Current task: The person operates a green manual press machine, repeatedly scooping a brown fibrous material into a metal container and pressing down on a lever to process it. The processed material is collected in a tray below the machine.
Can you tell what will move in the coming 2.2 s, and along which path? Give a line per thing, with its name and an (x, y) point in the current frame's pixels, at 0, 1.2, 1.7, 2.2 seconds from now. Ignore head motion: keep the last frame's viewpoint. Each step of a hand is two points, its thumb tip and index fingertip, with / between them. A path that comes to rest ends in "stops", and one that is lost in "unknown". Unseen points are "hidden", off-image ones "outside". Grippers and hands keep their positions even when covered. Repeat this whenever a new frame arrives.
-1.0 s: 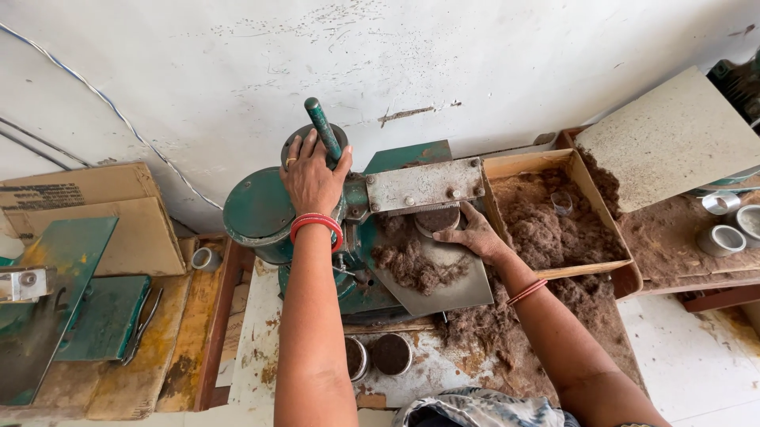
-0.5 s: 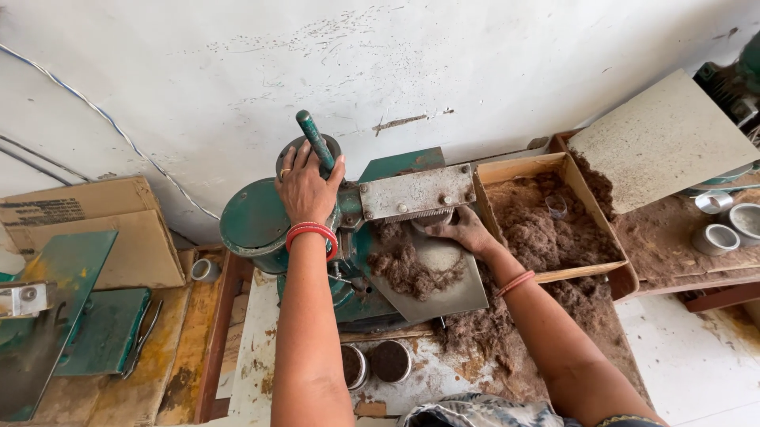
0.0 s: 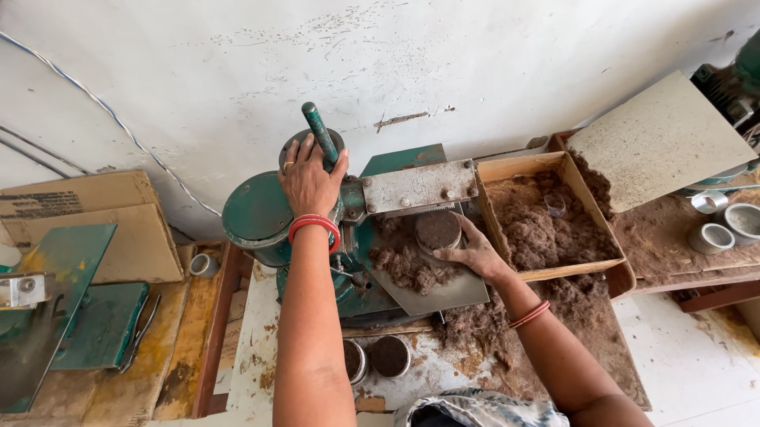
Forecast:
round metal container filled with brown fibre: (438, 234) (440, 237) (434, 225) (435, 213)
right hand: (437, 257)/(448, 212) (451, 262)/(452, 215) (434, 240)/(439, 205) (431, 222)/(434, 202)

